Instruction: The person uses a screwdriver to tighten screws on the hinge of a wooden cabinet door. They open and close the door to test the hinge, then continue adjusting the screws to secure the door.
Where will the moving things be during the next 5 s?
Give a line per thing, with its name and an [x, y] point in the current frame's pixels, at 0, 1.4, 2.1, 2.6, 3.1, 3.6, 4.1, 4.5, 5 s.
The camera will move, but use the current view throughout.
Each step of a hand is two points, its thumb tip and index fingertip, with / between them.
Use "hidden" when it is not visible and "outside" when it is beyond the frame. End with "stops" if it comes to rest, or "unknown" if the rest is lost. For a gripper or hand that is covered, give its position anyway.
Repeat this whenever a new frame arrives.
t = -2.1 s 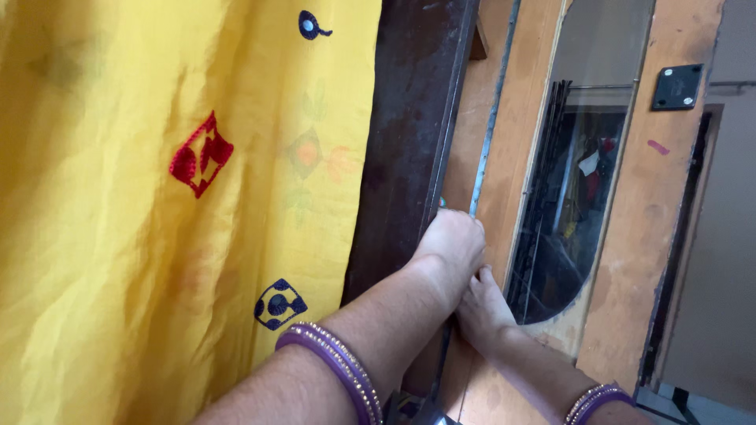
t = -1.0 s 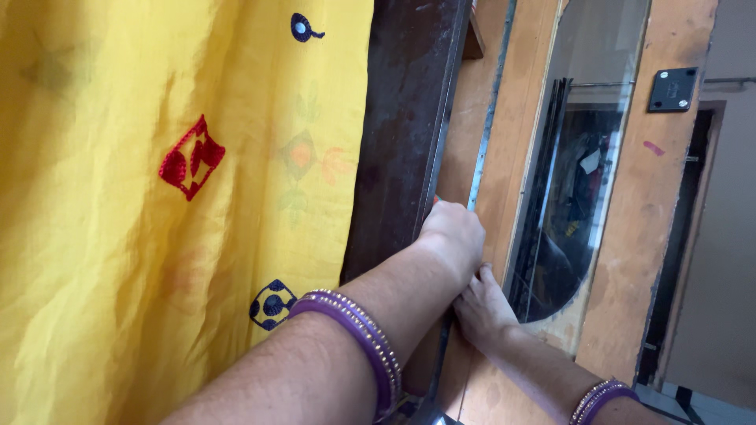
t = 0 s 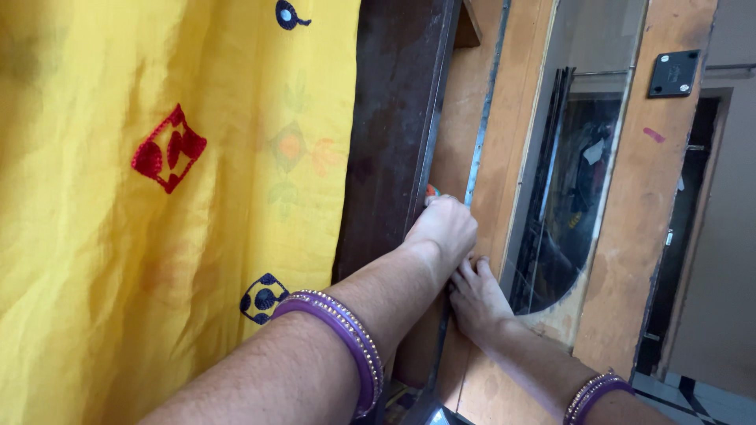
right hand: [459, 308]/[461, 285] [453, 309]/[448, 285] stops

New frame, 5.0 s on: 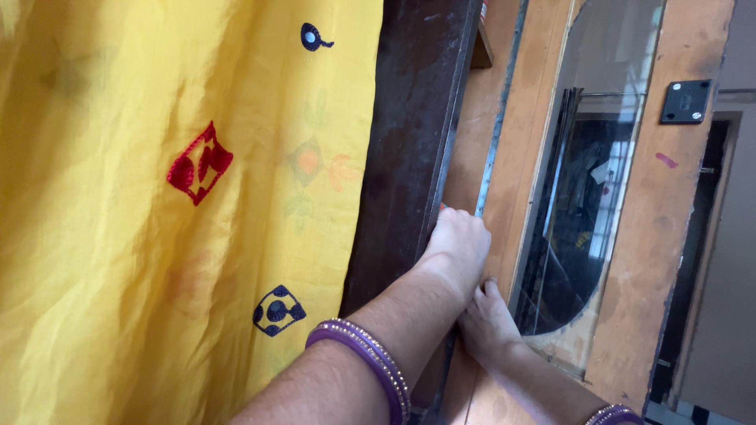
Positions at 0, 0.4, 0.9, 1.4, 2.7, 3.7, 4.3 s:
left hand: [467, 267]/[465, 241] [470, 266]/[466, 241] [471, 266]/[468, 240] [470, 267]/[459, 245] [470, 255]/[465, 241] [473, 275]/[464, 248] [469, 251]/[467, 246]

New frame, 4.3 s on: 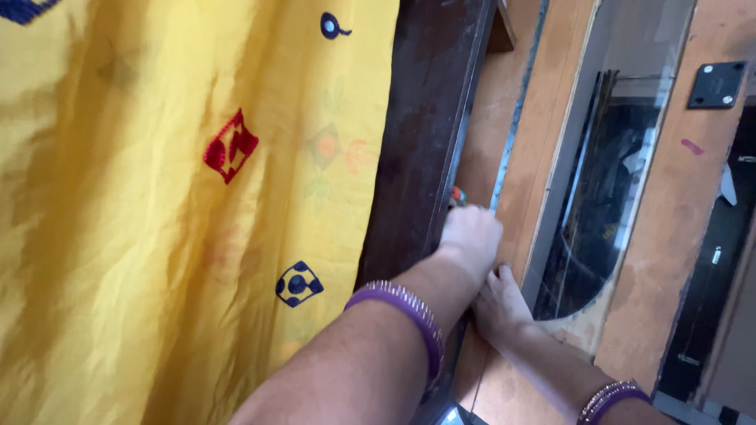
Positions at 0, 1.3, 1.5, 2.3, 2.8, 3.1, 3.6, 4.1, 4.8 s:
left hand: [487, 236]/[485, 232] [490, 266]/[454, 244] [496, 257]/[470, 244] [489, 256]/[477, 240] [475, 255]/[473, 249] [482, 259]/[472, 252] [481, 254]/[473, 238] [481, 249]/[482, 240] [468, 252]/[470, 233]
right hand: [477, 314]/[473, 291] [473, 310]/[480, 288] [474, 309]/[480, 288] [474, 311]/[481, 292] [470, 309]/[472, 288] [470, 310]/[470, 287] [471, 310]/[476, 294] [480, 288]/[474, 275] [460, 249]/[461, 243]

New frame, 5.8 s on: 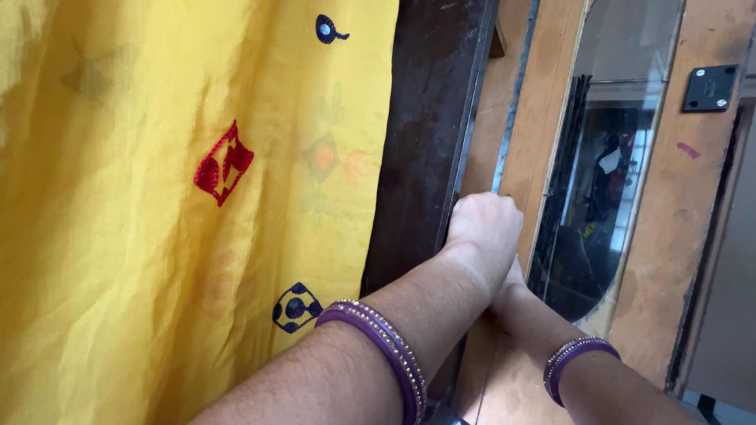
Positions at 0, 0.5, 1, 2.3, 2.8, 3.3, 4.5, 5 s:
wooden cabinet door with glass panel: [594, 195] [598, 192] [588, 197] [578, 185] [585, 162] [570, 159] stops
thin dark metal screwdriver: hidden hidden hidden [509, 255] [514, 234] [513, 223] [517, 220] [496, 223]
left hand: [493, 255]/[487, 238] [486, 263]/[489, 240] [482, 263]/[482, 245] [501, 299]/[498, 280] [506, 273]/[489, 232] [505, 267]/[482, 229] [506, 265]/[485, 226] [492, 266]/[471, 226]
right hand: [467, 255]/[468, 250] [463, 256]/[463, 250] [464, 257]/[464, 250] [642, 284]/[683, 275] [621, 253]/[637, 256] [616, 244]/[629, 238] [627, 242]/[642, 243] [645, 247]/[650, 259]

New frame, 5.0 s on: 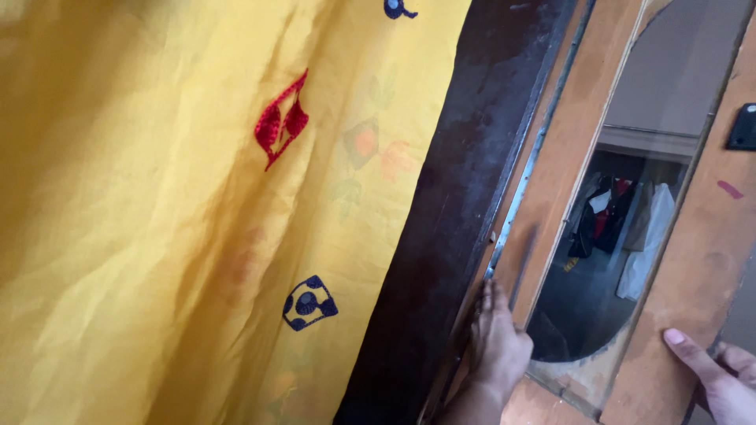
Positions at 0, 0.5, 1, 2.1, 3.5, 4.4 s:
wooden cabinet door with glass panel: [614, 222] [618, 213] [638, 222] [573, 223] [581, 229] [576, 222]
thin dark metal screwdriver: [520, 281] [510, 275] [524, 279] [487, 278] [489, 306] [493, 284]
left hand: [508, 329]/[490, 278] [509, 319]/[486, 276] [522, 329]/[503, 291] [481, 326]/[468, 292] [490, 341]/[477, 298] [482, 332]/[470, 295]
right hand: [675, 337]/[675, 350] [685, 333]/[702, 362] [692, 331]/[708, 342] [504, 250]/[510, 240] [467, 270]/[461, 260] [499, 247]/[504, 247]

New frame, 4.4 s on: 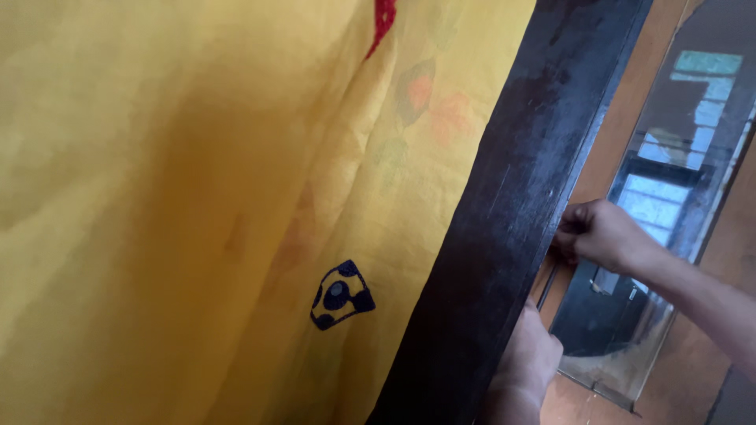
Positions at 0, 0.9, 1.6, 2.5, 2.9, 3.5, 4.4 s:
wooden cabinet door with glass panel: [656, 213] [659, 221] [660, 219] [703, 222] [699, 240] [729, 246] outside
thin dark metal screwdriver: [549, 282] [570, 251] [573, 248] [581, 305] [574, 330] [626, 268] [644, 293]
left hand: [539, 337]/[519, 294] [550, 345]/[536, 319] [548, 345]/[529, 300] [569, 386]/[545, 327] [580, 384]/[555, 324] [603, 375]/[567, 315] [612, 400]/[568, 343]
right hand: [552, 239]/[557, 239] [489, 261]/[488, 263] [494, 262]/[498, 266] [551, 253]/[555, 248] [541, 272]/[545, 270] [541, 275]/[547, 272] [562, 308]/[560, 283]

